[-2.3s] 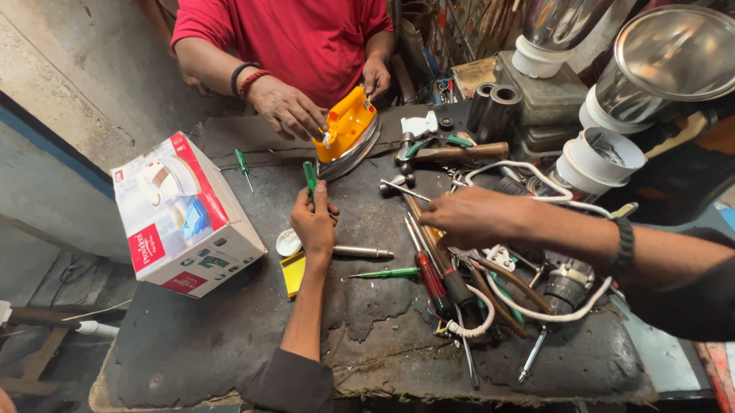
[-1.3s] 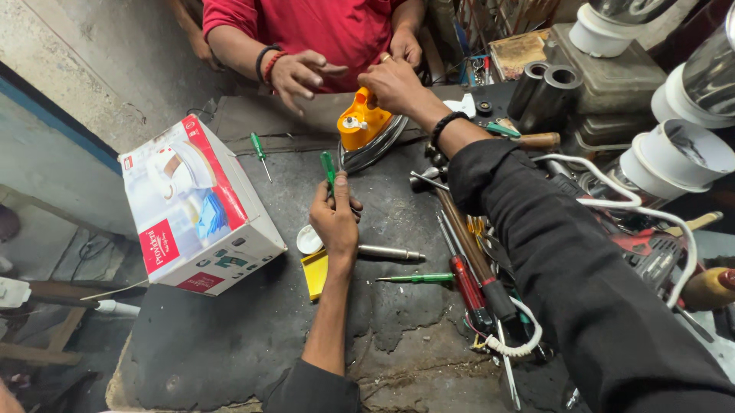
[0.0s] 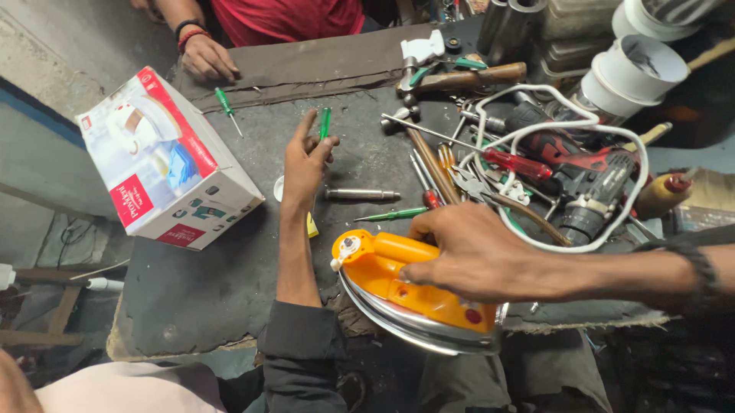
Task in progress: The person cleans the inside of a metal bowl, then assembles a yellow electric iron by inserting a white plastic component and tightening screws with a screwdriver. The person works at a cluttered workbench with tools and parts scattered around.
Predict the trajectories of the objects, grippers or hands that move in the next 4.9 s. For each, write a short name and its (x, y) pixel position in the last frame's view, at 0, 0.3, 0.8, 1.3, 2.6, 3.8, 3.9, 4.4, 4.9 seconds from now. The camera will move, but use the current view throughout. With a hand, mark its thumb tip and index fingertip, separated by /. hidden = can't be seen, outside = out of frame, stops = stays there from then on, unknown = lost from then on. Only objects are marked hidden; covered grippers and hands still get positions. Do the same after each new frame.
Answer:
yellow electric iron: (411, 289) (389, 292) (385, 249) (397, 252) (409, 256) (411, 252) (410, 252) (409, 253) (404, 256)
white plastic cap: (279, 189) (279, 189) (305, 176) (299, 199) (353, 186) (368, 226) stops
green screwdriver with yellow-sleeved shaft: (324, 135) (335, 146) (372, 151) stops
left hand: (334, 143)/(314, 113) (335, 153)/(325, 114) (300, 162)/(293, 162) (314, 174)/(289, 174) (342, 166)/(357, 187) (363, 202)/(372, 211) (366, 206)/(373, 212) (361, 204)/(372, 211) (362, 223)/(368, 209)
right hand: (402, 276)/(413, 247) (391, 279)/(398, 260) (388, 270)/(398, 241) (443, 311)/(454, 295) (442, 301)/(452, 290) (442, 300)/(452, 287) (442, 301)/(452, 286) (443, 298)/(455, 285) (437, 296)/(442, 273)

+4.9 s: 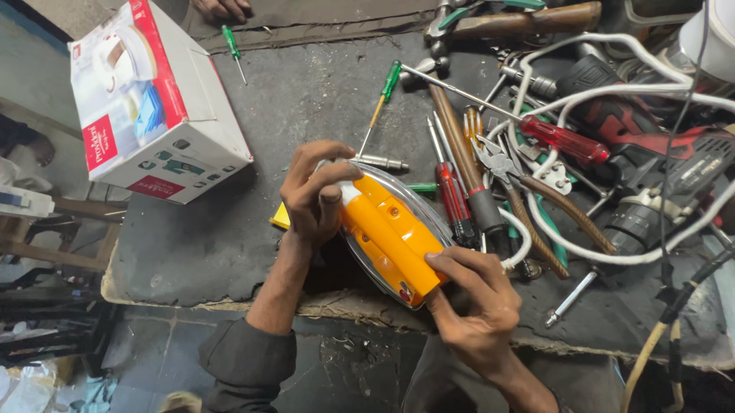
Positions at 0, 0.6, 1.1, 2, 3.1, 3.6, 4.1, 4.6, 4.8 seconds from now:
yellow electric iron: (385, 236) (393, 223) (387, 222) (385, 227) (379, 237) (379, 232) (389, 232) (395, 229) (396, 224)
white plastic cap: (346, 189) (339, 177) (312, 189) (335, 215) (329, 229) (267, 162) (315, 178) (345, 194) (344, 185)
left hand: (335, 189)/(356, 172) (315, 166)/(352, 163) (291, 178)/(306, 176) (329, 176)/(331, 174) (308, 188)/(337, 197) (299, 164)/(278, 141) (331, 185)/(341, 162) (326, 157)/(354, 181) (329, 151)/(353, 177)
right hand: (428, 286)/(437, 261) (427, 283)/(437, 258) (426, 283)/(436, 257) (415, 283)/(427, 260) (422, 292)/(439, 286) (419, 286)/(437, 284) (417, 287)/(434, 282) (415, 288)/(432, 280) (415, 283)/(431, 274)

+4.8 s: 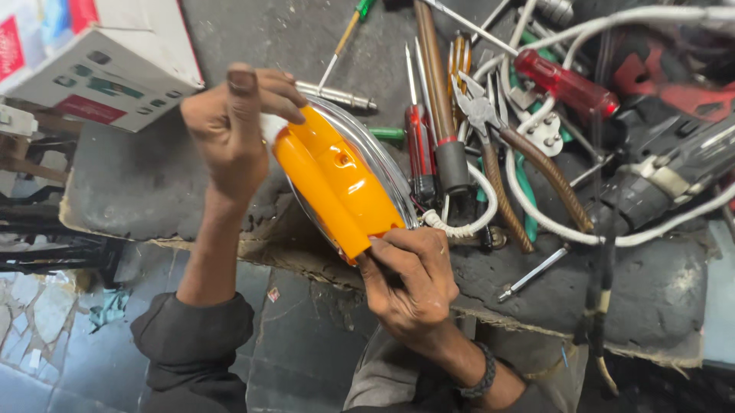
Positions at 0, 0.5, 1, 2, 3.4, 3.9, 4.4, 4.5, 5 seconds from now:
yellow electric iron: (338, 180) (341, 172) (343, 170) (323, 190) (323, 198) (340, 175) (335, 199) stops
white plastic cap: (272, 126) (271, 132) (281, 128) (282, 133) (282, 136) (283, 131) (294, 141) (288, 145) (294, 140)
left hand: (236, 76)/(293, 116) (240, 78)/(296, 121) (262, 88)/(302, 113) (278, 92)/(298, 115) (270, 94)/(306, 115) (274, 91)/(306, 119) (293, 97)/(306, 119) (290, 99)/(310, 122) (282, 94)/(311, 113)
right hand: (361, 250)/(375, 243) (363, 243)/(376, 235) (362, 241)/(378, 230) (364, 252)/(350, 219) (366, 263)/(353, 225) (381, 266)/(367, 223) (380, 275)/(364, 235) stops

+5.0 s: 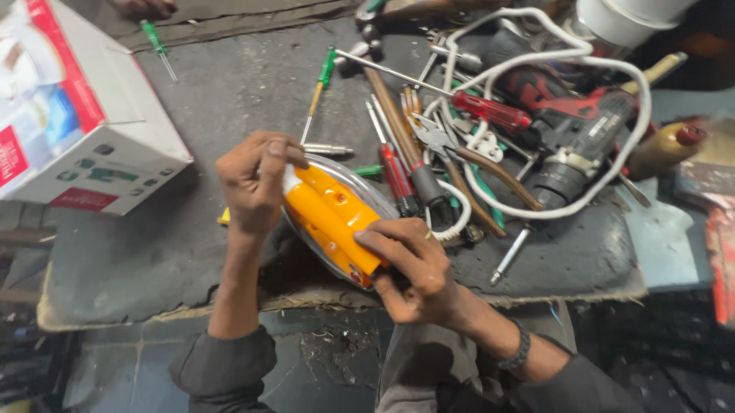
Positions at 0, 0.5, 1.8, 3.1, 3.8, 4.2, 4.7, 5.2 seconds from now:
yellow electric iron: (333, 220) (332, 215) (333, 228) (299, 210) (330, 218) (329, 216) (325, 214) (325, 206)
white plastic cap: (291, 178) (285, 174) (271, 176) (216, 158) (255, 167) (256, 173) (258, 175) (246, 164)
red screwdriver with black end: (389, 159) (389, 159) (374, 155) (449, 307) (410, 181) (393, 186) (391, 170) (391, 170)
left hand: (278, 143)/(299, 156) (268, 143)/(294, 152) (304, 164)/(275, 147) (240, 131)/(240, 133) (282, 145)/(264, 143) (277, 187)/(274, 144) (278, 207)/(272, 155) (261, 194)/(257, 148)
right hand: (379, 270)/(361, 234) (392, 272)/(380, 231) (384, 184)/(402, 166) (490, 383)/outside (412, 203)/(442, 199) (409, 235)/(407, 199) (384, 244)/(370, 215) (373, 252)/(365, 216)

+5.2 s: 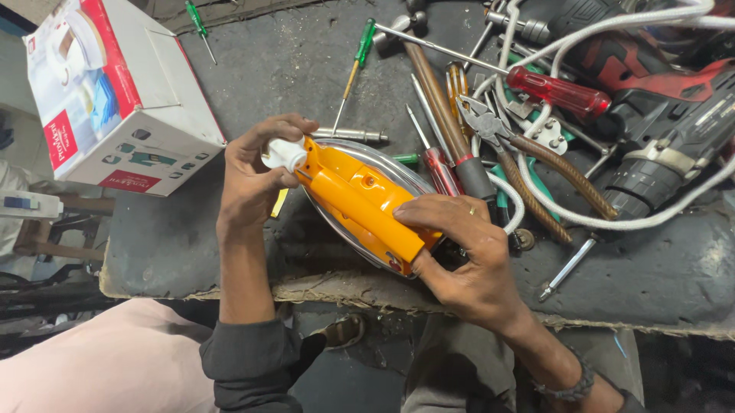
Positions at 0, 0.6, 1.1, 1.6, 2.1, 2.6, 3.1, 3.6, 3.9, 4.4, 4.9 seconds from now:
yellow electric iron: (362, 201) (361, 201) (361, 203) (360, 203) (359, 203) (356, 202) (358, 200) (360, 202) (357, 206) (345, 220) (346, 215)
white plastic cap: (284, 154) (278, 148) (282, 142) (284, 146) (284, 149) (267, 149) (282, 167) (288, 166) (294, 156) (283, 155) (293, 161)
left hand: (297, 185)/(295, 137) (282, 171)/(287, 131) (302, 160)/(290, 119) (305, 167)/(295, 127) (299, 178)/(294, 132) (267, 166)/(282, 132) (287, 193)/(297, 163) (296, 191)/(305, 166) (302, 169)/(309, 159) (297, 179)/(303, 166) (291, 169)/(312, 157)
right hand: (410, 253)/(403, 215) (410, 247)/(406, 212) (409, 247)/(405, 214) (409, 249)/(401, 211) (409, 246)/(399, 210) (409, 248)/(397, 211) (412, 247)/(400, 210) (414, 243)/(398, 208) (414, 246)/(397, 212) (412, 254)/(385, 213) (402, 254)/(386, 210)

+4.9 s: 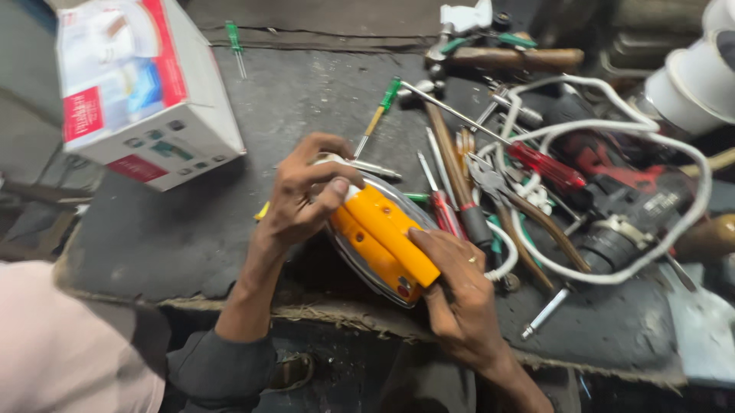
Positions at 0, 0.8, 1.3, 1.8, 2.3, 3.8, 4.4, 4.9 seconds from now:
yellow electric iron: (381, 235) (401, 246) (398, 232) (390, 198) (392, 199) (398, 225) stops
white plastic cap: (342, 181) (356, 191) (347, 170) (360, 130) (360, 131) (350, 168) stops
red screwdriver with black end: (443, 206) (445, 207) (462, 208) (563, 255) (541, 241) (503, 294) stops
left hand: (342, 188)/(356, 181) (390, 186)/(368, 183) (382, 149)/(354, 161) (393, 131)/(370, 140) (398, 131)/(374, 140) (380, 145)/(357, 159) (376, 149)/(355, 162) (379, 153)/(364, 156)
right hand: (424, 277)/(419, 235) (481, 285)/(446, 228) (502, 252)/(495, 214) (691, 313)/(719, 293) (653, 295)/(676, 275) (523, 332)/(566, 313) (510, 329)/(538, 293) (508, 329)/(531, 295)

